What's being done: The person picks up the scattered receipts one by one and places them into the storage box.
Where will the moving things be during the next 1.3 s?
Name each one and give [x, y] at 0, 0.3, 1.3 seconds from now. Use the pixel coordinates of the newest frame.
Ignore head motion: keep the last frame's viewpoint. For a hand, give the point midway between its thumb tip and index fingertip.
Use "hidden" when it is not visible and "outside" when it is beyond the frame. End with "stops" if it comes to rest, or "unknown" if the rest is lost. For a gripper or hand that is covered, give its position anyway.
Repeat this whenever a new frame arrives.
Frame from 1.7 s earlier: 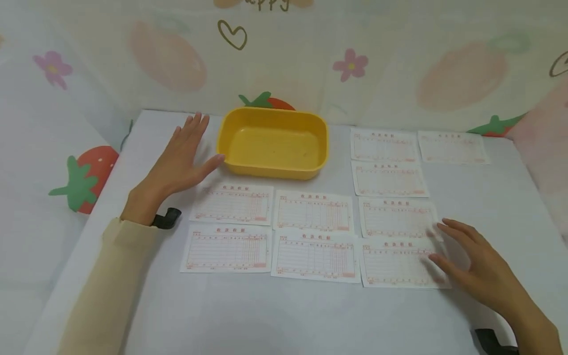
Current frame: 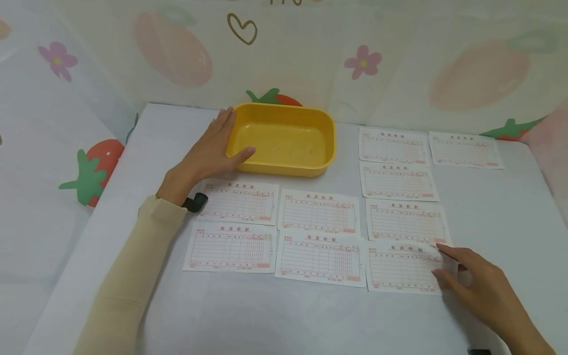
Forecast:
white receipt with red print: [412, 267] [412, 269] [421, 251]
right hand: [423, 256] [427, 255] [445, 235]

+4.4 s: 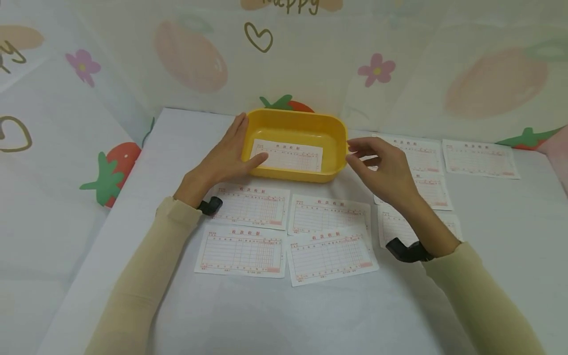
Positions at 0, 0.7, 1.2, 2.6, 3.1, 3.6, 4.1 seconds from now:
white receipt with red print: [332, 256] [332, 256] [332, 256] [330, 257] [338, 252] [343, 248] [345, 217]
right hand: [340, 152] [350, 209] [344, 236] [346, 239] [355, 241] [366, 236] [370, 211]

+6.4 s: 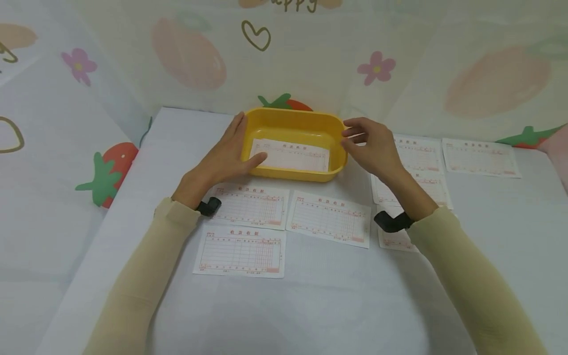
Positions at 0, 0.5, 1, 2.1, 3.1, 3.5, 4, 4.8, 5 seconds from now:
white receipt with red print: [397, 238] [397, 238] [397, 238] [397, 238] [397, 238] [397, 238] [418, 230] stops
right hand: [336, 137] [348, 156] [351, 182] [386, 210] [423, 226] [421, 228] [423, 226] [427, 228] [429, 227]

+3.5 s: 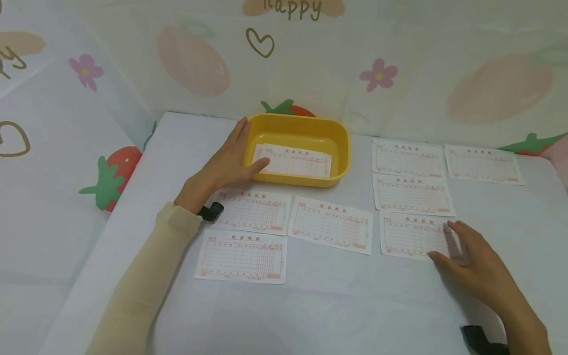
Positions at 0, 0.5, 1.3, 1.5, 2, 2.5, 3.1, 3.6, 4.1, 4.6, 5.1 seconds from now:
white receipt with red print: [421, 237] [420, 237] [421, 238] [422, 241] [425, 235] [420, 226] [412, 198] [374, 171] [337, 154] [306, 153] [284, 157]
right hand: [424, 234] [426, 232] [430, 234] [431, 233] [439, 230] [439, 219] [434, 197] [400, 173] [359, 151] [328, 150] [305, 148]

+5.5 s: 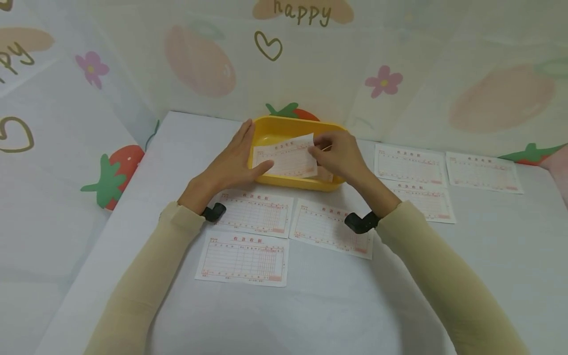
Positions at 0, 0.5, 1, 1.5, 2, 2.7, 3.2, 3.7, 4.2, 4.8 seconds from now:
white receipt with red print: [285, 159] [295, 165] stops
white receipt with red print: [331, 228] [331, 228] [331, 228] [331, 228] [331, 228] [331, 228] [331, 227] [334, 226] [335, 220] [339, 212]
right hand: [305, 151] [311, 145] [317, 164] [336, 188] [346, 212] [349, 226] [349, 226] [353, 225] [358, 223] [364, 203]

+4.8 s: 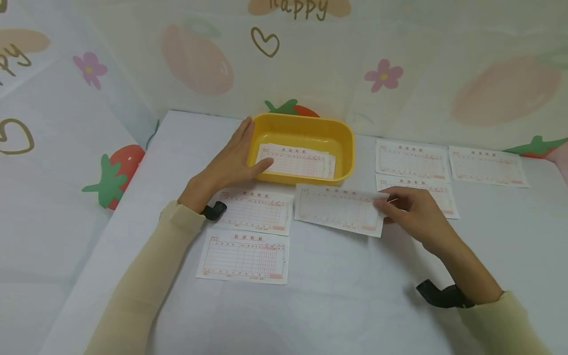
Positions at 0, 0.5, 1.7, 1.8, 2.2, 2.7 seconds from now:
white receipt with red print: [340, 209] [338, 172] [306, 146] [304, 146] [292, 154] [291, 154]
right hand: [365, 200] [364, 165] [330, 135] [329, 133] [320, 134] [324, 143]

